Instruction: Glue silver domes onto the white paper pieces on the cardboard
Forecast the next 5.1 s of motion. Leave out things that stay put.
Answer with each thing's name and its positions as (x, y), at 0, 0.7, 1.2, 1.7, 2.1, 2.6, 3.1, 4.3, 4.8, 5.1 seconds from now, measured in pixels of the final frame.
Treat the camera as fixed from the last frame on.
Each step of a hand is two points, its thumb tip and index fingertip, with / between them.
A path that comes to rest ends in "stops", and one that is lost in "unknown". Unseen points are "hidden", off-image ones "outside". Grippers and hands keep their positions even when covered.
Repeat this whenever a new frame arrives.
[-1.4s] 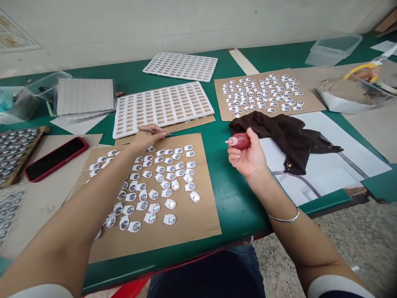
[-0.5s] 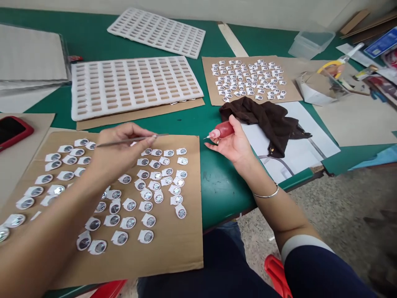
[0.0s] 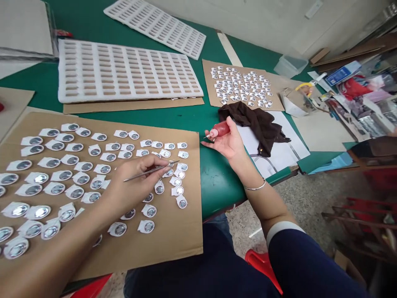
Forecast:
red glue squeeze bottle: (220, 129) (228, 128) (229, 127) (226, 129) (225, 130) (232, 127) (234, 126) (236, 128) (237, 132) (231, 129)
metal tweezers: (151, 171) (160, 170) (159, 169) (163, 170) (164, 169) (161, 173) (164, 162) (170, 169) (184, 177) (177, 187)
left hand: (167, 167)/(167, 165) (177, 171)/(175, 168) (174, 171)/(174, 169) (174, 173)/(174, 172) (173, 171)/(174, 172) (174, 172)/(174, 171) (180, 165)/(177, 163) (180, 168)/(180, 168) (182, 175)/(183, 178) (180, 179)/(184, 182)
right hand: (232, 113)/(217, 128) (238, 114)/(226, 124) (238, 115)/(227, 125) (235, 116)/(225, 129) (234, 115)/(225, 128) (243, 113)/(229, 124) (248, 111)/(233, 125) (249, 111)/(235, 124) (243, 118)/(235, 124) (244, 110)/(230, 124)

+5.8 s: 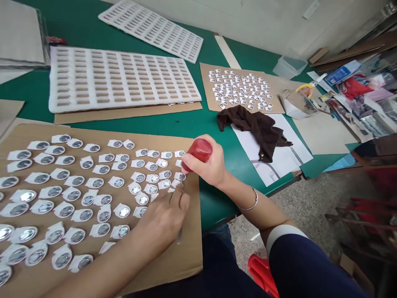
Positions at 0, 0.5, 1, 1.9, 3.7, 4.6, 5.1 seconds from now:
red glue squeeze bottle: (197, 153) (191, 160) (189, 160) (190, 159) (193, 159) (214, 182) (211, 181)
metal tweezers: (182, 199) (182, 201) (181, 202) (181, 202) hidden (161, 178) (160, 179)
right hand: (178, 159)/(191, 150) (173, 168)/(184, 157) (172, 168)/(183, 157) (172, 166)/(183, 157) (175, 167)/(187, 155) (201, 182)/(208, 175) (198, 181)/(206, 175)

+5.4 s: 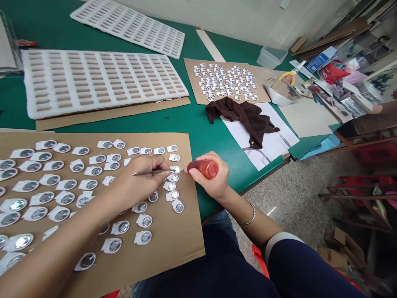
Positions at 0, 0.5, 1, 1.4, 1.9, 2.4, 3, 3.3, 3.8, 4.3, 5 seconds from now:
red glue squeeze bottle: (203, 168) (203, 169) (204, 170) (203, 170) (203, 171) (202, 171) (200, 171) (199, 171) (205, 165) (223, 102) (212, 112)
metal tweezers: (154, 173) (154, 173) (154, 172) (153, 172) (153, 172) (154, 172) (154, 171) (154, 171) (154, 171) (136, 156) (153, 166)
left hand: (169, 171)/(165, 176) (169, 170)/(165, 176) (167, 171)/(165, 176) (169, 170)/(165, 176) (169, 170)/(165, 176) (169, 171)/(165, 177) (168, 172)/(166, 176) (168, 172)/(165, 177) (169, 171)/(165, 175) (158, 154)/(154, 153) (168, 161)/(168, 163)
right hand: (190, 169)/(198, 163) (190, 170)/(198, 164) (191, 171)/(198, 164) (190, 171)/(198, 166) (190, 172)/(196, 167) (189, 172)/(196, 167) (187, 174)/(194, 167) (186, 174)/(193, 167) (198, 164)/(202, 159) (228, 88)/(210, 97) (225, 94)/(207, 102)

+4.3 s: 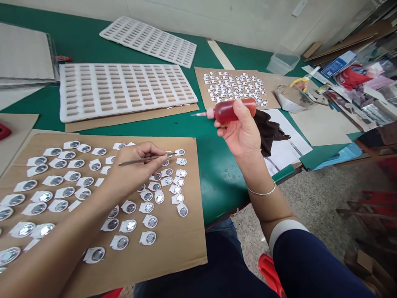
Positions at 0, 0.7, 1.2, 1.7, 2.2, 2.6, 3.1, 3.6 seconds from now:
red glue squeeze bottle: (231, 110) (220, 119) (214, 123) (201, 129) (190, 141) stops
metal tweezers: (147, 159) (162, 169) (164, 172) (177, 180) (188, 184) stops
left hand: (167, 157)/(163, 156) (176, 164)/(175, 167) (174, 168)/(176, 170) (174, 173)/(178, 178) (177, 180)/(184, 185) (178, 180)/(186, 182) (178, 179)/(185, 185) (177, 179)/(186, 181)
right hand: (236, 98)/(218, 105) (233, 103)/(215, 109) (224, 106)/(208, 114) (195, 121)/(200, 126) (172, 148)/(184, 139) stops

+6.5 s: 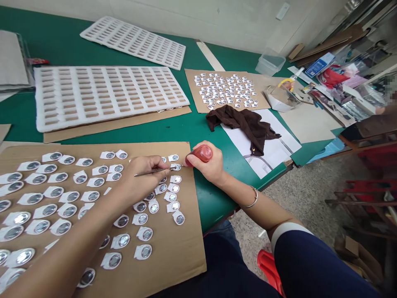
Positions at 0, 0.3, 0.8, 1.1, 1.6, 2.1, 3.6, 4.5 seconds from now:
red glue squeeze bottle: (200, 155) (199, 158) (198, 159) (198, 160) (197, 160) (197, 160) (213, 118) (197, 118)
metal tweezers: (154, 171) (154, 172) (154, 172) (155, 172) (155, 172) (154, 172) (148, 167) (146, 159)
left hand: (170, 170)/(167, 173) (169, 170)/(167, 172) (169, 170)/(167, 172) (169, 171)/(167, 172) (170, 170)/(168, 172) (170, 170)/(168, 172) (169, 165)/(163, 166) (165, 156)/(160, 159)
right hand: (186, 157)/(194, 152) (185, 162)/(193, 157) (185, 163)/(193, 158) (185, 163)/(193, 159) (184, 165)/(192, 160) (184, 164)/(191, 160) (223, 96)/(208, 114) (191, 106)/(194, 115)

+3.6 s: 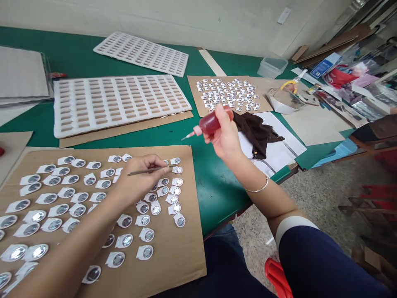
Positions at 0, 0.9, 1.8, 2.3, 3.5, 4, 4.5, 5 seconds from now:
red glue squeeze bottle: (212, 123) (197, 123) (180, 119) (175, 116) (161, 143) stops
metal tweezers: (151, 170) (150, 162) (143, 170) (149, 168) (168, 184) stops
left hand: (171, 168)/(166, 169) (167, 159)/(162, 162) (157, 166)/(156, 168) (159, 165)/(158, 170) (157, 184)/(168, 186) (158, 183)/(168, 182) (159, 183)/(167, 188) (158, 183)/(168, 187)
right hand: (220, 102)/(208, 119) (191, 112)/(194, 120) (169, 104)/(174, 115) (160, 102)/(168, 113) (144, 150)/(154, 143) (144, 150)/(154, 143) (144, 148)/(156, 142) (145, 146)/(157, 141)

